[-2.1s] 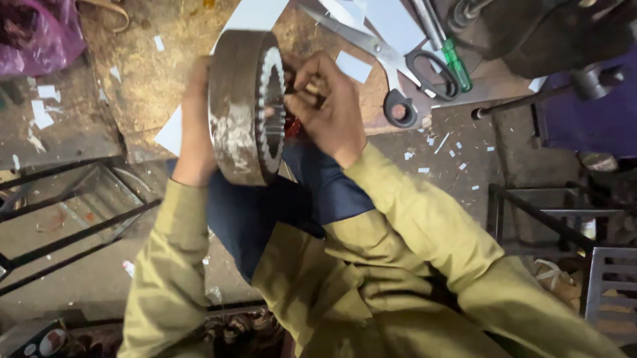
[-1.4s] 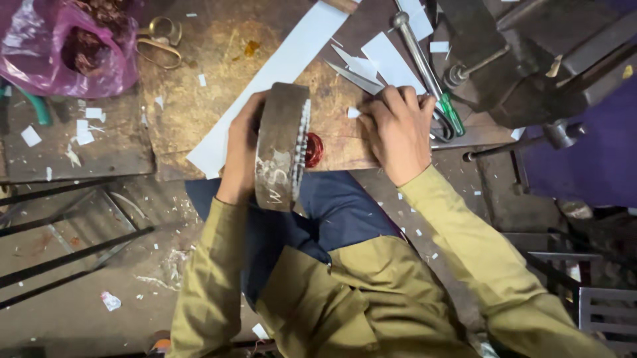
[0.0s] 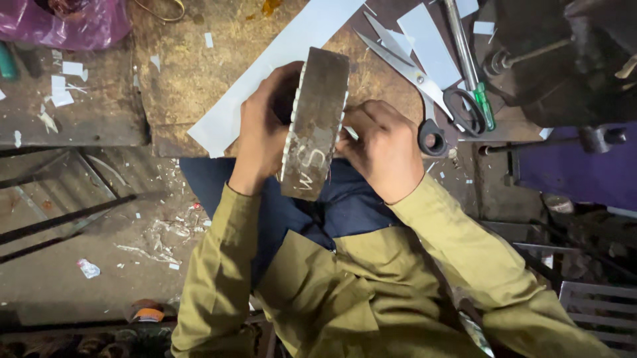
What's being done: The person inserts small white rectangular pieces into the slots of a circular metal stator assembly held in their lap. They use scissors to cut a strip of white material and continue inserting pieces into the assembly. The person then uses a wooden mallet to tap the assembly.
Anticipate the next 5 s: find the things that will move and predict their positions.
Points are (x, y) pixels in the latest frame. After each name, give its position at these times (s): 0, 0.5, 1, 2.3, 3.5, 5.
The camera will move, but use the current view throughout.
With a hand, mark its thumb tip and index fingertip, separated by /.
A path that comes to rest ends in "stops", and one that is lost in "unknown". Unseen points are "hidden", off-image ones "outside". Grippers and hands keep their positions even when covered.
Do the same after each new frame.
circular metal stator with red coil: (315, 124) (319, 127) (314, 131) (304, 128) (301, 121) (294, 126)
left hand: (329, 122)/(307, 68) (326, 121)/(308, 66) (323, 130)/(303, 72) (315, 120)/(298, 72) (298, 122)/(284, 71) (290, 122)/(292, 96)
right hand: (343, 141)/(343, 121) (346, 139)/(345, 117) (342, 127)/(345, 119) (342, 120)/(344, 112) (336, 129)/(337, 120) (339, 139)/(343, 117)

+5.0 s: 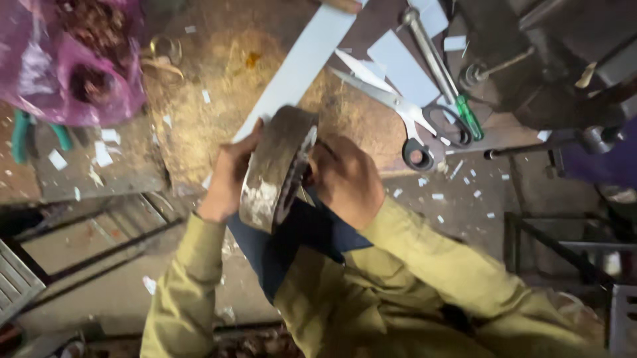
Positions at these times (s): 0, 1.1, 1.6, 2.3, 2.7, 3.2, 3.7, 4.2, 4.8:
circular metal stator with red coil: (279, 169) (276, 168) (277, 172) (270, 181) (271, 173) (272, 174) (278, 187) (271, 177) (270, 187)
left hand: (278, 164)/(279, 140) (254, 160)/(250, 142) (250, 175)/(258, 152) (244, 176)/(266, 139) (253, 181)/(251, 161) (268, 181)/(271, 166) (298, 166)/(279, 133) (271, 174)/(260, 148) (273, 165)/(261, 135)
right hand: (315, 177)/(315, 158) (311, 164)/(312, 160) (309, 169)/(310, 167) (299, 174)/(293, 152) (299, 167)/(296, 155) (304, 173)/(305, 153) (308, 169)/(317, 156) (304, 162)/(303, 147) (304, 168)/(312, 162)

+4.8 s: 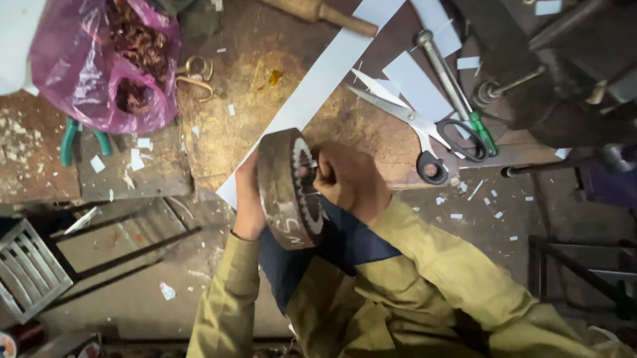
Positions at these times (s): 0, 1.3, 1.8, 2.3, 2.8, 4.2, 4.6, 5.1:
circular metal stator with red coil: (290, 189) (291, 185) (286, 180) (281, 178) (285, 180) (281, 157) (279, 170) (292, 164)
left hand: (293, 167)/(284, 138) (287, 176)/(282, 159) (274, 177)/(278, 171) (279, 172)/(275, 155) (277, 175)/(277, 162) (225, 162)/(244, 149) (296, 212)/(278, 204) (315, 194)/(292, 178)
right hand: (325, 172)/(333, 167) (325, 164)/(331, 150) (318, 159)/(318, 154) (321, 168)/(325, 166) (316, 159)/(324, 159) (344, 199)/(350, 187) (317, 203)/(306, 179) (327, 183)/(320, 160)

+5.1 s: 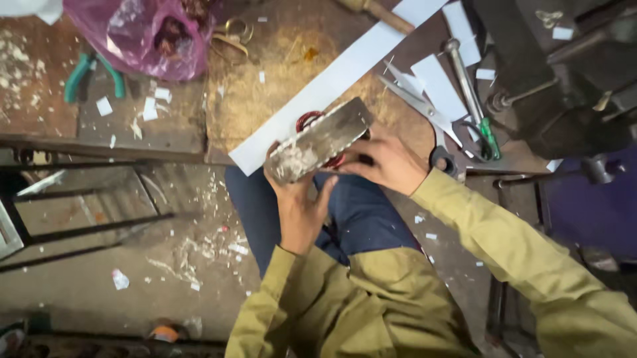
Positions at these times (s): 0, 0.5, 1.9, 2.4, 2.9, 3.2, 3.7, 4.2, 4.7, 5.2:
circular metal stator with red coil: (320, 140) (312, 144) (305, 135) (313, 128) (320, 122) (332, 116) (336, 121) (329, 118) (323, 117) (321, 121)
left hand: (335, 173)/(320, 152) (324, 173)/(314, 159) (329, 169)/(316, 160) (255, 185)/(247, 163) (289, 110)/(294, 124) (303, 98)/(304, 118) (304, 99)/(303, 120) (290, 105)/(297, 122) (281, 116)/(294, 126) (276, 67)/(328, 51)
right hand: (346, 165)/(341, 145) (342, 167)/(339, 143) (339, 160)/(338, 143) (370, 150)/(379, 139) (335, 167)/(333, 159) (343, 163)/(340, 151) (327, 162)/(337, 153) (340, 169)/(337, 156) (427, 141)/(434, 130) (394, 82)/(376, 66)

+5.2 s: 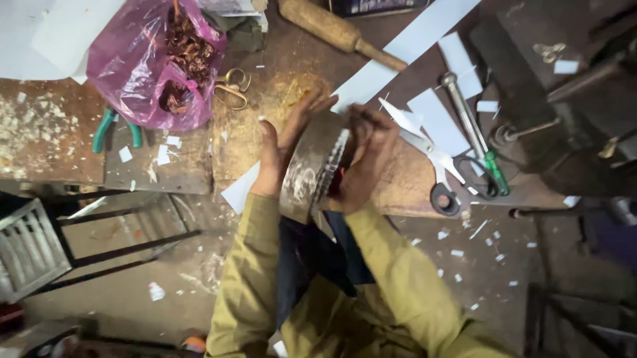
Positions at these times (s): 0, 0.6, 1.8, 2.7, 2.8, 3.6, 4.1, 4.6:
circular metal stator with red coil: (316, 167) (310, 178) (322, 212) (326, 181) (327, 187) (318, 189) (316, 203) (313, 194)
left hand: (266, 124)/(325, 96) (313, 113)/(334, 133) (347, 271)/(331, 226) (323, 221)/(323, 208) (324, 221)/(321, 206) (328, 223)/(322, 216) (293, 245)/(257, 233) (286, 174)/(275, 148)
right hand: (392, 125)/(377, 105) (421, 101)/(383, 96) (351, 238)/(362, 197) (343, 214)/(346, 205) (341, 218)/(345, 209) (341, 226)/(341, 216) (371, 204)/(399, 165) (338, 161)/(343, 114)

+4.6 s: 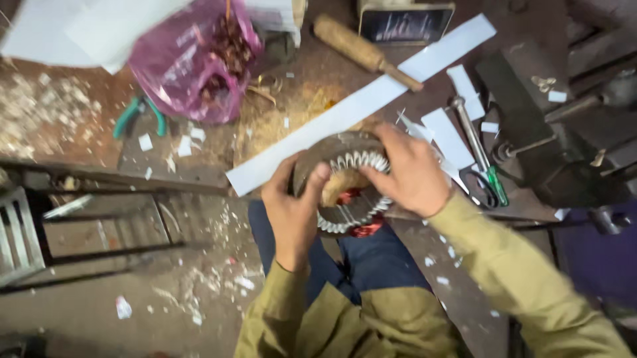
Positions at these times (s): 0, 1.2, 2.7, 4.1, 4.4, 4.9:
circular metal stator with red coil: (343, 184) (370, 169) (360, 169) stops
wooden mallet: (363, 52) (363, 52) (411, 171) (473, 162) (440, 203) (433, 208)
left hand: (323, 162)/(308, 145) (385, 217)/(373, 192) (396, 203)/(380, 184) (398, 210)/(383, 187) stops
right hand: (362, 161)/(368, 121) (387, 225)/(378, 185) (489, 217)/(497, 190) (517, 224)/(531, 212) (483, 265)/(498, 254) (489, 254)/(497, 237)

